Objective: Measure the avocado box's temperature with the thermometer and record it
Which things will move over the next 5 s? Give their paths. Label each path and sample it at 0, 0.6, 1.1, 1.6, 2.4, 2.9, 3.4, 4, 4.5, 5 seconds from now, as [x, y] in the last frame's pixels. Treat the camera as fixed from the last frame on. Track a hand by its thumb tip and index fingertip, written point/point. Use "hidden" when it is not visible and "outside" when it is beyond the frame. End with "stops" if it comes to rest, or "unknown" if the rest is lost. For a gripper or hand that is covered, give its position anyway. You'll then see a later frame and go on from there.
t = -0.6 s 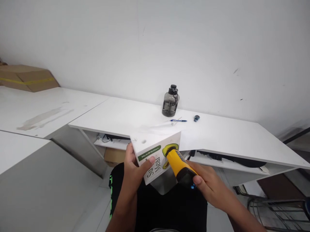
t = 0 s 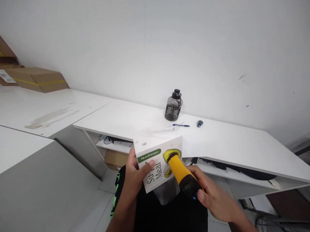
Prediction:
white avocado-print box: [158, 162] [161, 162] [152, 123] [146, 115] stops
yellow infrared thermometer: [184, 177] [188, 176] [204, 151] [207, 136] [208, 139] stops
blue pen: [181, 125] [181, 125] [181, 125] [181, 125] [178, 120] [186, 131] stops
left hand: [154, 161]/[143, 146] [157, 162]/[147, 147] [152, 125]/[141, 118] [149, 118]/[136, 112] [149, 117]/[137, 111] [150, 116]/[138, 110] [162, 139]/[155, 127] [168, 149]/[170, 143] stops
right hand: [196, 190]/[182, 173] [207, 180]/[189, 184] [204, 151]/[199, 147] [205, 139]/[209, 137] [184, 126]/[184, 125] [177, 130]/[177, 135] [176, 131]/[179, 137] stops

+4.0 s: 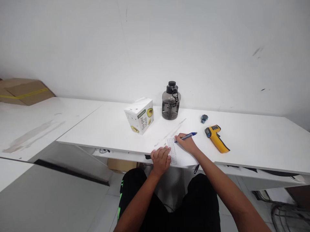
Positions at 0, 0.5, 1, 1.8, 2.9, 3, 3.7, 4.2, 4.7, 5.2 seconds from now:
blue pen: [186, 137] [186, 137] [186, 136] [186, 137] [188, 136] [189, 137] [174, 130] [177, 129] [174, 131] [174, 131]
right hand: [176, 136]/[178, 142] [175, 136]/[179, 142] [175, 136]/[179, 142] [176, 136]/[179, 142] [177, 133]/[179, 139] [177, 132]/[178, 138] [181, 131]/[180, 126] [182, 130]/[182, 125] [210, 138]/[215, 134] [211, 138]/[219, 134]

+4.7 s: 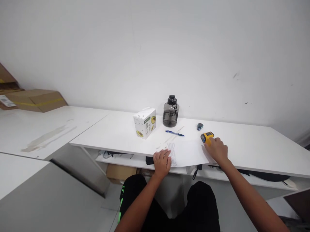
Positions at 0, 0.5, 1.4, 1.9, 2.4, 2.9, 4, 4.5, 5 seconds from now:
white avocado-print box: [145, 122] [145, 122] [146, 128] [166, 161] [164, 166] [162, 171] [161, 175] [144, 137] [141, 122]
yellow infrared thermometer: [208, 139] [208, 139] [201, 155] [193, 174] [196, 186] [195, 190] [196, 196] [193, 174] [183, 151]
left hand: [169, 156]/[170, 151] [171, 154]/[171, 150] [145, 131]/[140, 132] [158, 172]/[151, 157] [156, 188]/[147, 162] [153, 196]/[144, 167] [152, 205]/[143, 172] [143, 148]/[134, 144] [145, 131]/[135, 129]

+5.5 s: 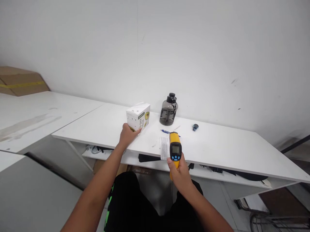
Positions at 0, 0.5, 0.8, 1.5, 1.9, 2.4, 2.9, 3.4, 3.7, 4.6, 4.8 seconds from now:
yellow infrared thermometer: [175, 150] [196, 135] [194, 134] [199, 140] stops
blue pen: [169, 133] [169, 133] [169, 133] [172, 134] [171, 131] [179, 133] stops
left hand: [141, 129]/[130, 127] [140, 128]/[130, 123] [154, 134]/[150, 124] [166, 132]/[160, 125] [166, 132]/[160, 126] stops
right hand: [169, 157]/[170, 150] [193, 140]/[199, 137] [190, 136]/[193, 132] [176, 130]/[174, 130] [174, 132]/[172, 129] [172, 131]/[171, 137] [170, 134]/[170, 140] stops

